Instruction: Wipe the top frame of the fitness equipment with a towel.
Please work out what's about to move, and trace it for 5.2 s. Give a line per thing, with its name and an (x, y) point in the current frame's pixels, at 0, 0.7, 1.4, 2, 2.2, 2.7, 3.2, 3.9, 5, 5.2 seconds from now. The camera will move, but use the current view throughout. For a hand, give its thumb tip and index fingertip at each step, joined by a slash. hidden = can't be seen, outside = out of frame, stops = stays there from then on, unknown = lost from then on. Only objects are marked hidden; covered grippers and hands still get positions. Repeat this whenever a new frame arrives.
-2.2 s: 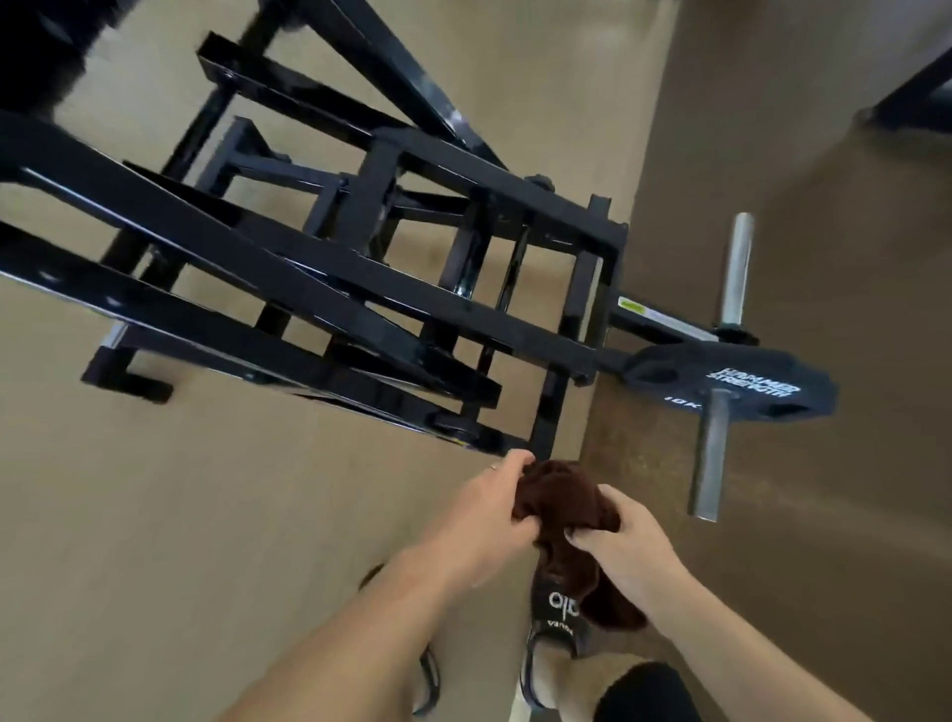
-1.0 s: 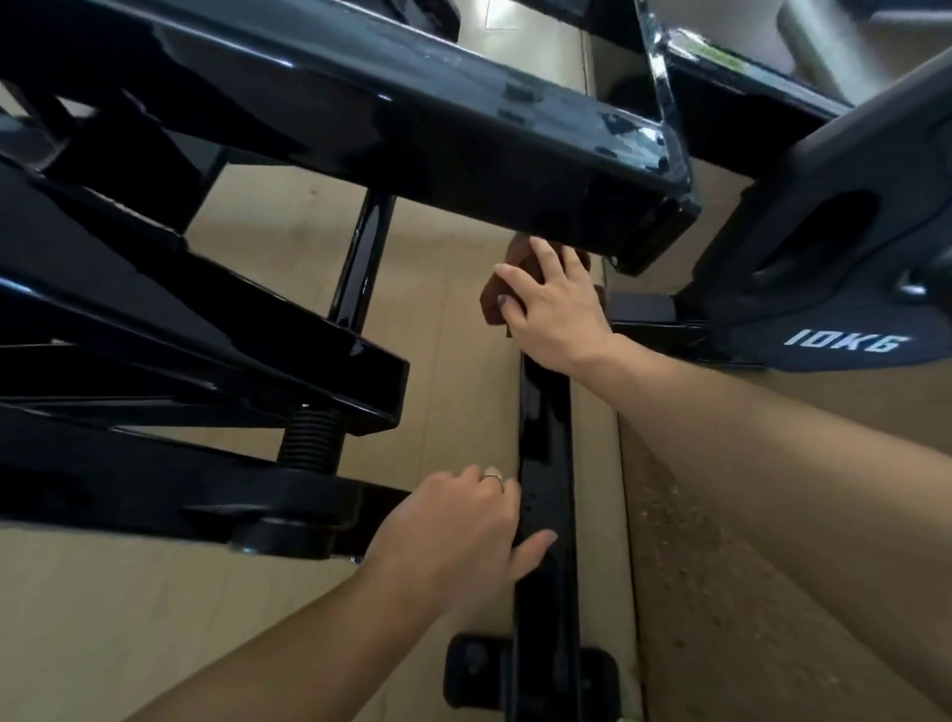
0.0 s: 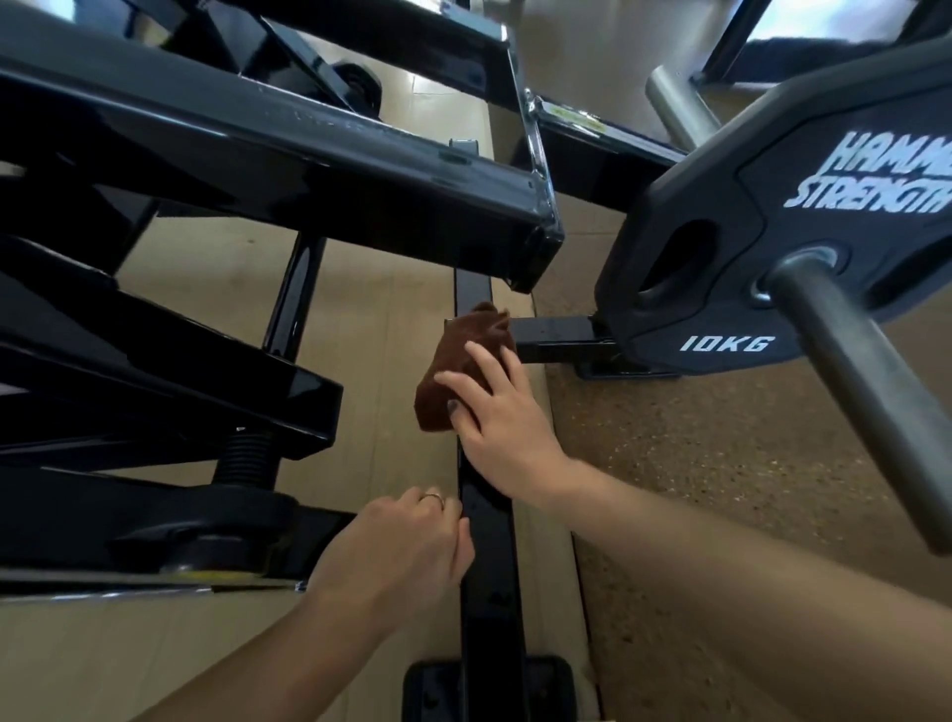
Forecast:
brown towel: (464, 365) (463, 390) (473, 496) (476, 612) (475, 578) (481, 625) (470, 462) (476, 300) (506, 355) (558, 413)
left hand: (472, 522)/(446, 534) (430, 561)/(405, 523) (425, 563)/(399, 520) (421, 557)/(397, 521) (422, 558)/(398, 524) (421, 559)/(392, 525) (422, 565)/(397, 524) (498, 412)/(472, 384) (504, 416)/(474, 374) (522, 396)/(501, 356)
right hand: (453, 401)/(440, 376) (445, 431)/(443, 401) (476, 537)/(468, 476) (474, 710)/(454, 629) (481, 645)/(464, 572) outside/(459, 632) (470, 504)/(456, 453) (489, 300)/(486, 286) (505, 329)/(498, 322) (531, 365)/(533, 368)

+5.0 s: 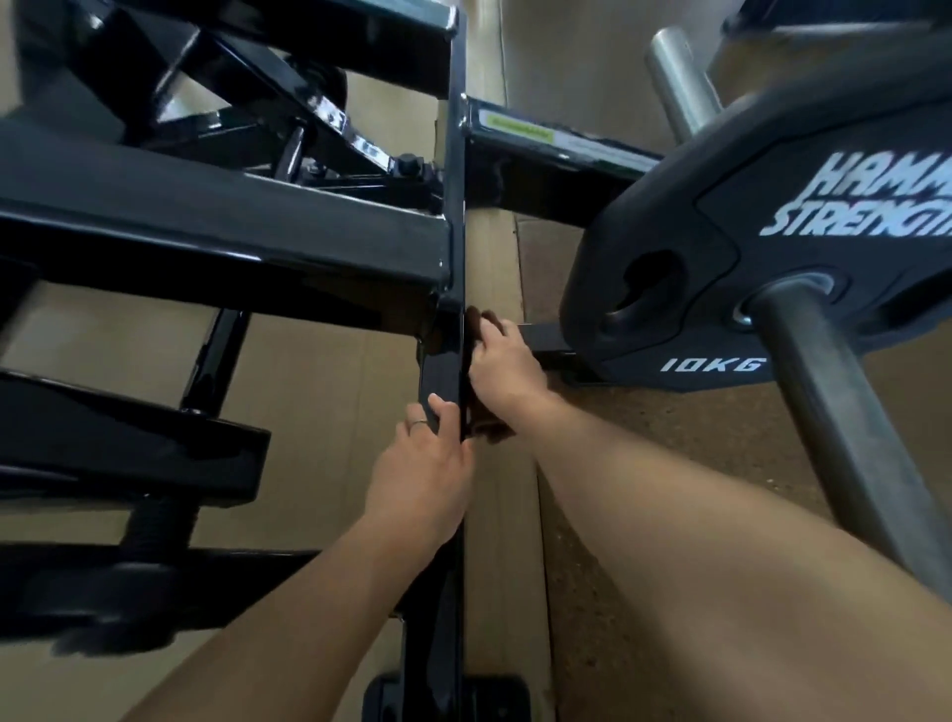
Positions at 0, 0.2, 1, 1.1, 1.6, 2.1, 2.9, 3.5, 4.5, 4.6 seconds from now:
brown towel: (479, 365) (526, 432) (549, 140) (562, 152) (595, 130) (790, 127) (520, 122) (503, 120) (452, 138) (463, 149)
left hand: (467, 437)/(439, 391) (475, 425)/(459, 377) (472, 158)/(426, 206) (478, 160)/(433, 197) (468, 177)/(423, 202) (462, 198)/(428, 201) (474, 191)/(433, 199) (470, 195)/(436, 204) (470, 182)/(431, 208) (480, 178)/(435, 199)
right hand: (475, 338)/(472, 328) (498, 381)/(503, 382) (512, 101)/(479, 88) (536, 115)/(502, 103) (590, 114)/(539, 111) (757, 150)/(705, 161) (491, 82)/(450, 89) (472, 90)/(432, 85) (442, 84)/(447, 92) (446, 76)/(449, 87)

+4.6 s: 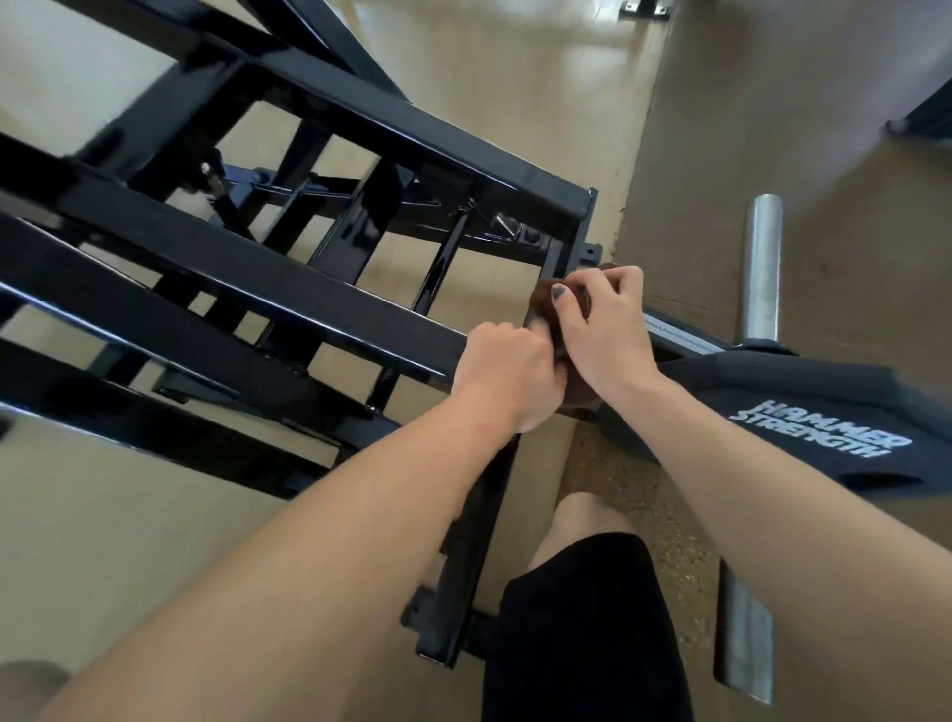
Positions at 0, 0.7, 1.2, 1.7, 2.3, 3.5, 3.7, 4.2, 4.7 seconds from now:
brown towel: (559, 320) (432, 336) (360, 525) (217, 398) (168, 395) (116, 386) (1, 317) outside (32, 298)
left hand: (562, 347)/(535, 341) (332, 340)/(320, 273) (279, 338)/(298, 251) (155, 360)/(139, 281) (165, 366)/(142, 281) (6, 295)/outside outside outside outside
right hand: (561, 285)/(563, 279) (408, 300)/(432, 287) (372, 463)/(384, 447) (227, 338)/(246, 328) (182, 331)/(207, 336) (112, 315)/(148, 316) outside/(15, 250) outside/(13, 238) (12, 282)/(54, 245)

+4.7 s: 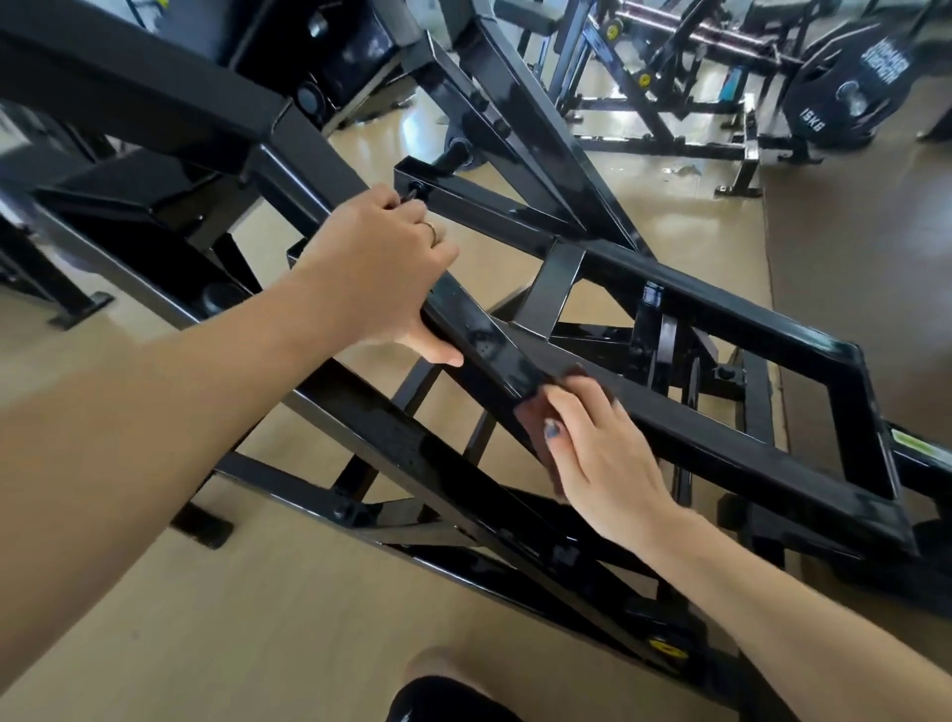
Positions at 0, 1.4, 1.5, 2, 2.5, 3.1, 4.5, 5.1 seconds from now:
brown towel: (541, 429) (474, 328) (442, 288) (480, 330) (377, 236) (156, 68) (309, 173) outside
left hand: (472, 364)/(417, 271) (369, 236)/(334, 173) (356, 244)/(328, 177) (339, 246)/(333, 175) (318, 205)/(349, 165) outside outside unknown
right hand: (551, 418)/(547, 388) (460, 380)/(455, 291) (414, 334)/(419, 244) (451, 372)/(471, 302) (335, 280)/(365, 200) (74, 129)/(63, 24) (279, 218)/(315, 145) outside

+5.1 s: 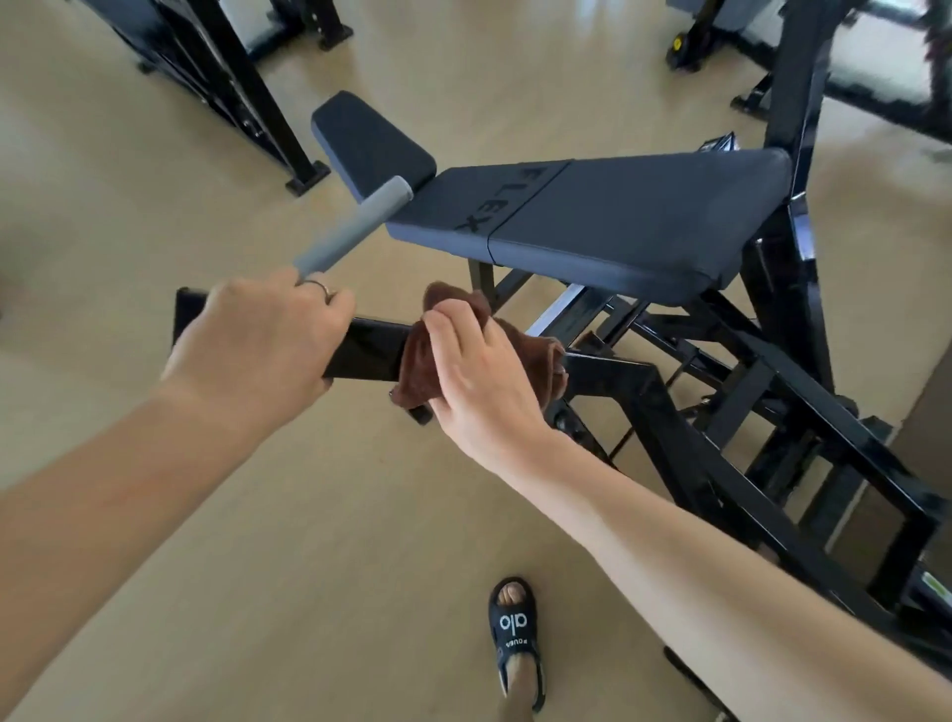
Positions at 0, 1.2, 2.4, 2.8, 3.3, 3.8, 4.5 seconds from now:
brown towel: (473, 354) (537, 362) (613, 368) (511, 358) (647, 404) (570, 368) (600, 371)
left hand: (301, 367)/(297, 326) (326, 345)/(327, 320) (323, 381)/(316, 336) (455, 377)/(453, 312) (446, 405)/(461, 347) (465, 384)/(473, 337) (462, 387)/(468, 336)
right hand: (435, 389)/(432, 324) (490, 399)/(501, 343) (569, 398)/(587, 355) (459, 396)/(455, 323) (610, 407)/(646, 369) (525, 398)/(531, 336) (547, 401)/(558, 342)

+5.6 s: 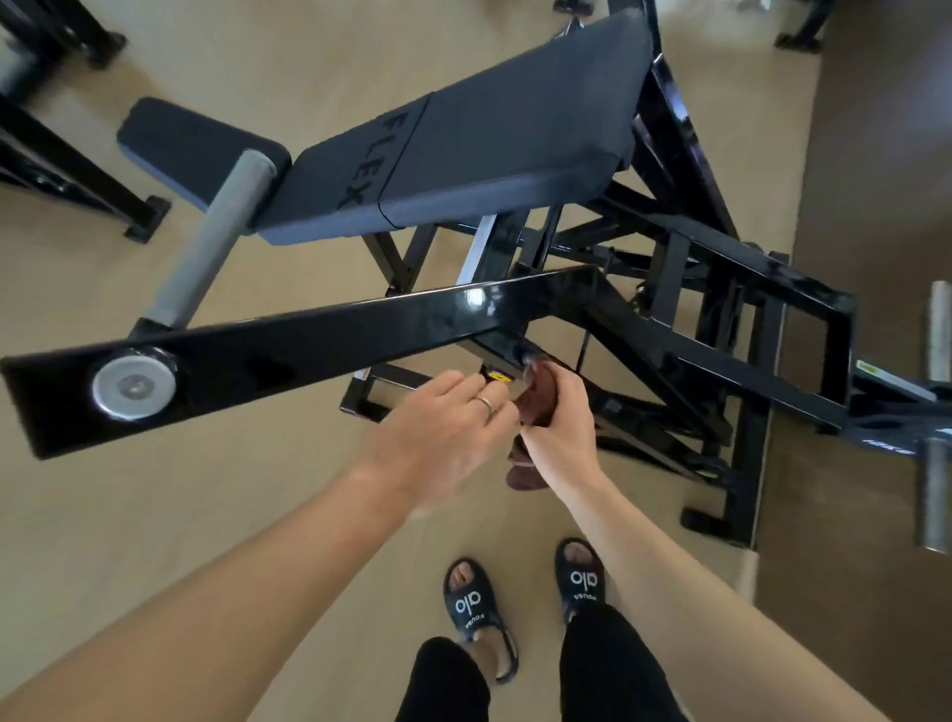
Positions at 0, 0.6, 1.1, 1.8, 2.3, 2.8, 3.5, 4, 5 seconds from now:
brown towel: (533, 417) (485, 357) (484, 361) (511, 364) (519, 300) (502, 365) (520, 362) (504, 386) (550, 381)
left hand: (475, 431)/(494, 412) (464, 307)/(463, 300) (454, 306)/(470, 303) (446, 322)/(461, 297) (445, 319)/(462, 296) (448, 310)/(458, 300) (443, 324)/(458, 291) (446, 329)/(456, 292) (447, 332)/(461, 293)
right hand: (525, 430)/(534, 368) (480, 383)/(486, 325) (474, 377)/(473, 321) (448, 309)/(464, 303) (466, 255)/(488, 229) (453, 321)/(457, 303) (467, 356)/(484, 321) (495, 327)/(489, 342) (515, 372)/(537, 348)

